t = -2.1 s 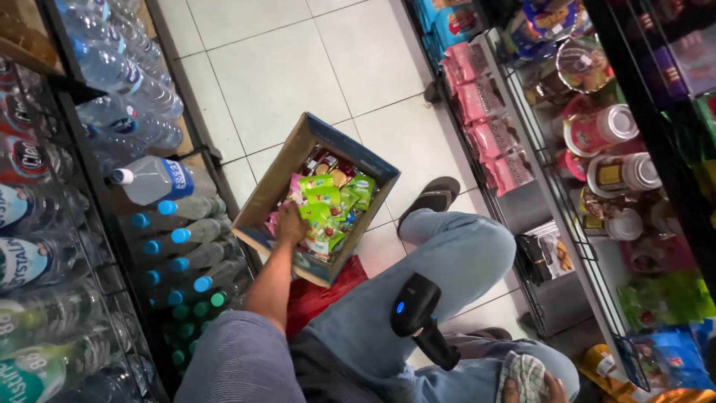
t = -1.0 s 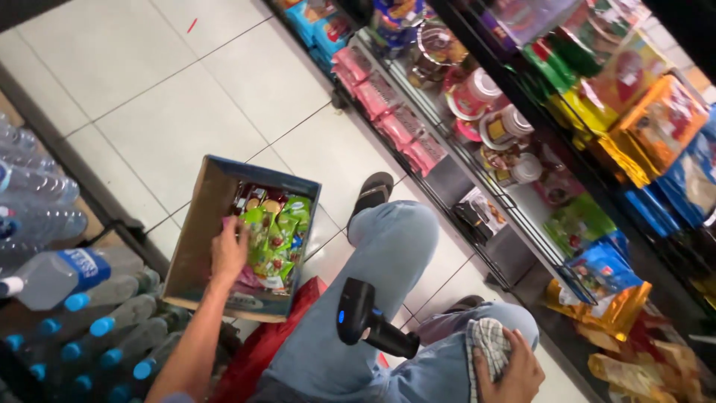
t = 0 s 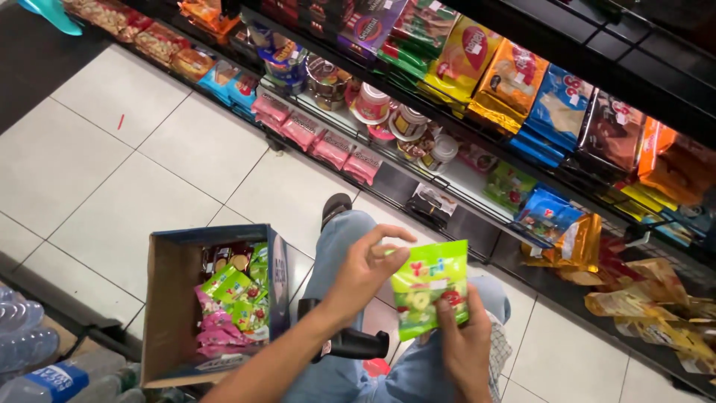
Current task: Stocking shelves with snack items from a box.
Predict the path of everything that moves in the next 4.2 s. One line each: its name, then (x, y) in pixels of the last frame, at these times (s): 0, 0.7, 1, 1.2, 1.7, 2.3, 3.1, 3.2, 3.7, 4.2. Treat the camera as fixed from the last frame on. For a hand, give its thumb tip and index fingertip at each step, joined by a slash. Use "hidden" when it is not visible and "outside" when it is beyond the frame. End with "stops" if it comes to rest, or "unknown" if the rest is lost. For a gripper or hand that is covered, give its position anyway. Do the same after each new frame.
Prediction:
green Yupi candy packet: (431, 288) (405, 272) (415, 287) (430, 278) (419, 309) (422, 273) (397, 277) (410, 272) (395, 284) (410, 282)
checkered cloth: (496, 347) (463, 325) (468, 321) (458, 320) (465, 310) (434, 306) (411, 304) (403, 300) (420, 297) (453, 325)
left hand: (413, 259)/(417, 247) (358, 248)/(410, 252) (376, 263)/(417, 261) (399, 275)/(438, 269) (404, 285)/(437, 279) (392, 269)/(423, 248) (347, 261)/(394, 239) (364, 273)/(408, 252) (388, 291)/(382, 247) (395, 276)/(393, 250)
right hand: (441, 298)/(442, 289) (469, 354)/(474, 314) (468, 332)/(491, 293) (411, 315)/(431, 274) (443, 292)/(461, 261) (411, 311)/(420, 277) (415, 313)/(422, 277) (404, 316)/(410, 278) (422, 295)/(437, 262) (442, 309)/(466, 294)

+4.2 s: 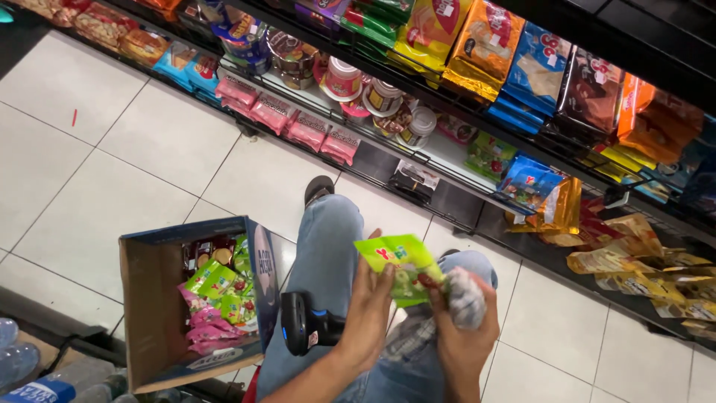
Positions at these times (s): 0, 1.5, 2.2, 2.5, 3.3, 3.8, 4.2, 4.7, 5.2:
green Yupi candy packet: (401, 269) (394, 310) (380, 272) (385, 308) (297, 240) (270, 225) (272, 223) (281, 230) (282, 236)
checkered cloth: (447, 308) (414, 290) (380, 315) (404, 292) (501, 347) (457, 337) stops
black barcode scanner: (308, 325) (308, 325) (308, 325) (308, 325) (308, 325) (306, 324) (321, 305) stops
left hand: (385, 266)/(381, 237) (372, 275)/(413, 252) (358, 261)/(401, 234) (363, 280)/(405, 263) (252, 223)/(304, 180) (223, 213)/(277, 174) (229, 214)/(282, 176) (241, 222)/(298, 183) (244, 218)/(304, 190)
right hand: (436, 291)/(458, 274) (407, 285)/(419, 256) (377, 331)/(378, 300) (395, 295)/(400, 268) (438, 345)/(436, 313) (334, 373)/(333, 313) (344, 344)/(353, 312) (352, 348)/(350, 321) (352, 350)/(348, 319)

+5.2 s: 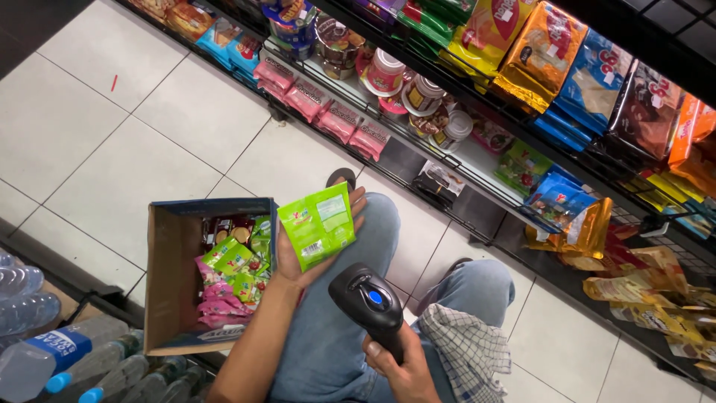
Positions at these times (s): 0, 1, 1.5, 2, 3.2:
green Yupi candy packet: (317, 226) (320, 227) (321, 230) (323, 231) (311, 203)
left hand: (284, 204)/(343, 182) (287, 212)/(347, 186) (283, 217)/(348, 188) (283, 215)/(348, 189) (298, 199)/(316, 199)
right hand: (371, 349)/(369, 318) (367, 346)/(366, 319) (365, 347)/(364, 321) (366, 345)/(364, 319) (362, 341)/(373, 294)

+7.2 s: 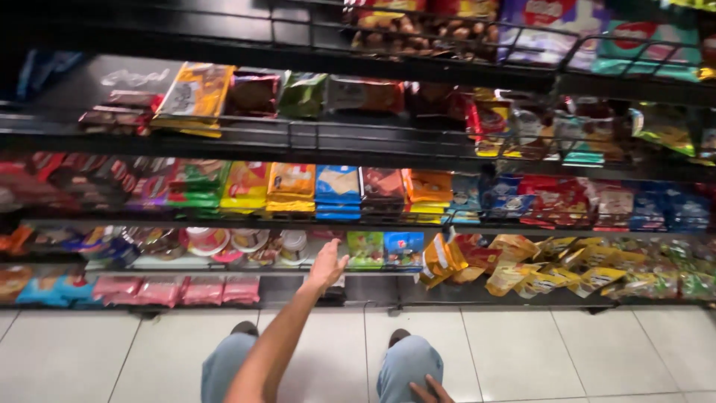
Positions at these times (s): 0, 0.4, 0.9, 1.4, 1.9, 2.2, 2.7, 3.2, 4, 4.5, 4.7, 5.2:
green Yupi candy packet: hidden hidden hidden hidden hidden hidden outside (128, 393) (281, 359) (265, 364) (269, 366) (274, 375)
checkered cloth: (390, 402) (390, 402) (390, 402) (390, 402) (390, 402) (390, 402) (390, 402) (390, 402) (390, 402) outside outside (416, 391)
left hand: (347, 257)/(337, 243) (304, 301)/(302, 289) outside outside outside outside outside (93, 387)/(95, 398) (249, 360)/(273, 346) (215, 354)/(265, 331) (220, 353)/(268, 326) (231, 357)/(275, 334)
right hand: (419, 390)/(413, 382) (398, 391)/(406, 361) (377, 375)/(380, 351) (351, 358)/(353, 340) (340, 356)/(342, 340) (341, 357)/(342, 341) (338, 361)/(340, 342) (299, 371)/(296, 346) (303, 360)/(303, 353) outside/(334, 370) outside/(334, 376) outside/(326, 384)

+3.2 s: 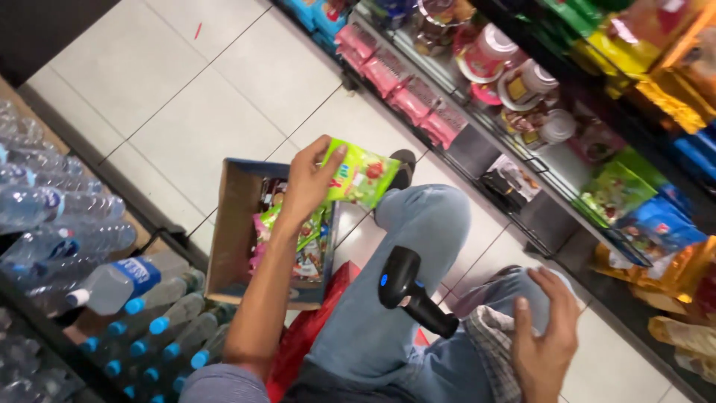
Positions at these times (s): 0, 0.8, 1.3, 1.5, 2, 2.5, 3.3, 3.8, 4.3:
green Yupi candy packet: (359, 175) (507, 270) (501, 266) (506, 272) (499, 281) (501, 325) (497, 324) (500, 310) (484, 282)
checkered cloth: (492, 347) (492, 347) (488, 351) (499, 373) (535, 363) (528, 317) (520, 300) (515, 337) (481, 336)
left hand: (342, 149)/(335, 157) (492, 250)/(508, 250) (465, 216)/(519, 235) (470, 219)/(527, 234) (473, 230)/(523, 244) (509, 271)/(550, 274) (508, 277)/(545, 283) (477, 250)/(530, 270) (480, 254)/(506, 252)
right hand: (520, 297)/(535, 273) (526, 288)/(521, 277) (493, 347)/(535, 316) (514, 342)/(525, 317) (489, 342)/(507, 312) (525, 314)/(555, 283) (517, 316)/(536, 282) (537, 344)/(535, 316) (506, 362)/(498, 335)

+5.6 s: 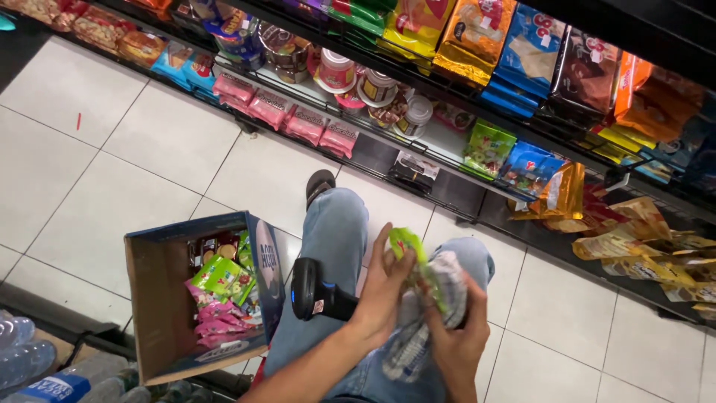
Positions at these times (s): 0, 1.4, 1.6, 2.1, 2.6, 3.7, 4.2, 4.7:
green Yupi candy packet: (414, 266) (395, 285) (379, 259) (390, 279) (340, 238) (278, 221) (303, 232) (276, 216)
checkered cloth: (427, 313) (412, 264) (391, 313) (417, 260) (482, 321) (450, 324) stops
black barcode scanner: (318, 293) (318, 293) (318, 293) (318, 293) (318, 293) (364, 295) (344, 304) (314, 302)
left hand: (408, 252)/(396, 227) (381, 237)/(424, 220) (356, 227)/(391, 204) (372, 233)/(414, 214) (302, 210)/(353, 182) (238, 197)/(292, 171) (270, 202)/(327, 187) (255, 200)/(280, 175)
right hand: (431, 298)/(461, 274) (413, 288)/(424, 244) (407, 318)/(401, 286) (422, 280)/(427, 240) (484, 331)/(475, 301) (362, 334)/(368, 302) (349, 331)/(353, 323) (328, 334)/(334, 291)

